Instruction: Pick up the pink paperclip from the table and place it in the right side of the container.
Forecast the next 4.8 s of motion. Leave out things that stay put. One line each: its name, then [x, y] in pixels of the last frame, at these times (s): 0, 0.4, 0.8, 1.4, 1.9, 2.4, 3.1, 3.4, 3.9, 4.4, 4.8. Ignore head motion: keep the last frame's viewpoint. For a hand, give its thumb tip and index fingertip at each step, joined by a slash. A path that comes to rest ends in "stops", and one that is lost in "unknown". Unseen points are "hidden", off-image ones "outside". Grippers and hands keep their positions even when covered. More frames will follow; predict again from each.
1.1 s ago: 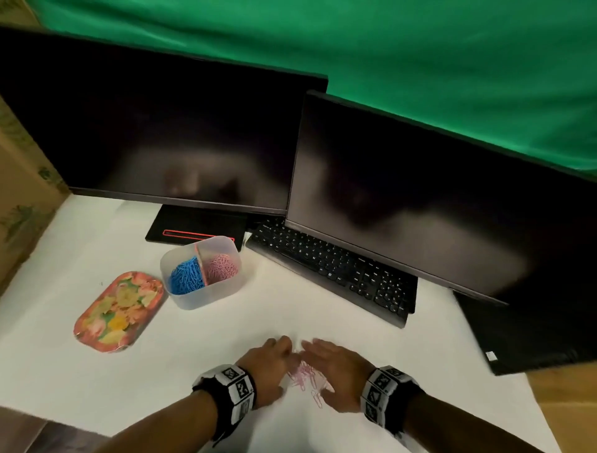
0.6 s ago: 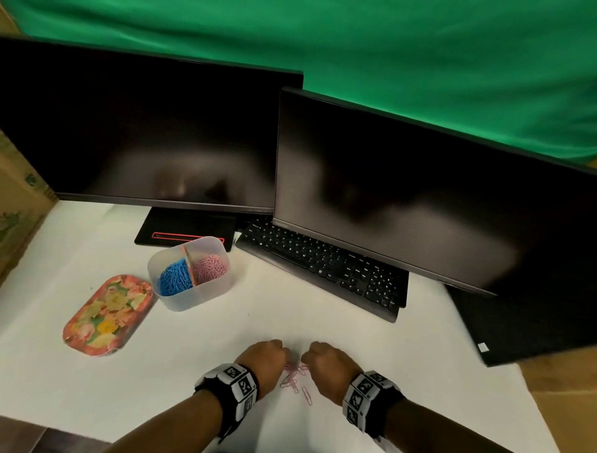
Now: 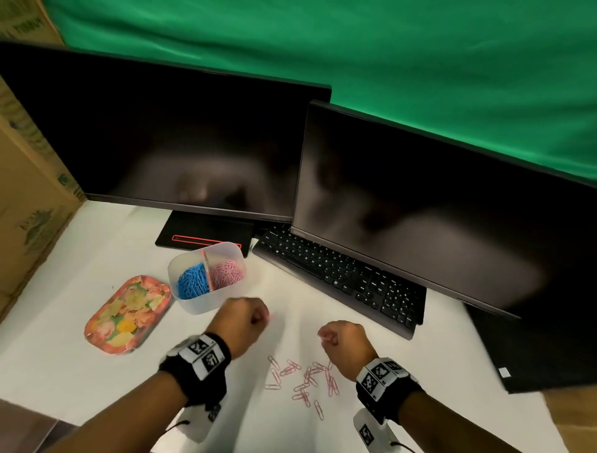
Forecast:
small bunch of pink paperclips: [325, 337] [273, 292] [221, 254] hidden hidden hidden hidden hidden hidden hidden hidden
small bunch of pink paperclips: hidden hidden hidden [311, 378] [311, 378] [315, 380] [308, 369] [299, 357] [225, 255] hidden hidden
left hand: [269, 320]/[267, 325] [223, 264]/[226, 260] [224, 337]/[237, 331] [256, 423]/[277, 376] [282, 408]/[292, 344] [304, 378]/[303, 377] [265, 315]/[270, 316] [239, 267]/[236, 266] [206, 291]/[212, 290] [261, 376]/[269, 372] [288, 385]/[289, 383]
right hand: [327, 339]/[319, 335] [274, 295]/[265, 291] [228, 256]/[218, 256] [340, 353]/[323, 328] [328, 414]/[337, 356] [308, 382]/[305, 377] [316, 367]/[312, 375] [315, 360]/[306, 365] [240, 260]/[233, 263] [280, 300]/[271, 298] [319, 400]/[323, 386]

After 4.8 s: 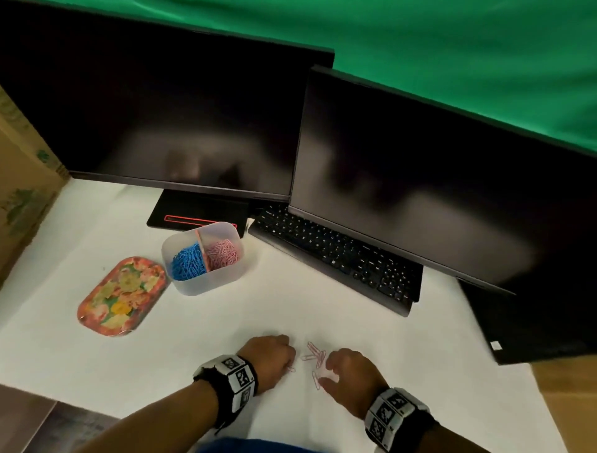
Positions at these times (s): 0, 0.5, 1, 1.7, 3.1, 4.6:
left hand: [287, 362]/[288, 360] [280, 339]/[287, 341] [282, 364]/[277, 354] [240, 279]/[246, 271] [306, 347]/[310, 342] [300, 340]/[304, 339]
right hand: [318, 376]/[322, 363] [329, 377]/[318, 364] [319, 374]/[314, 369] [300, 377]/[291, 366] [323, 359]/[319, 344] [332, 363]/[322, 358]

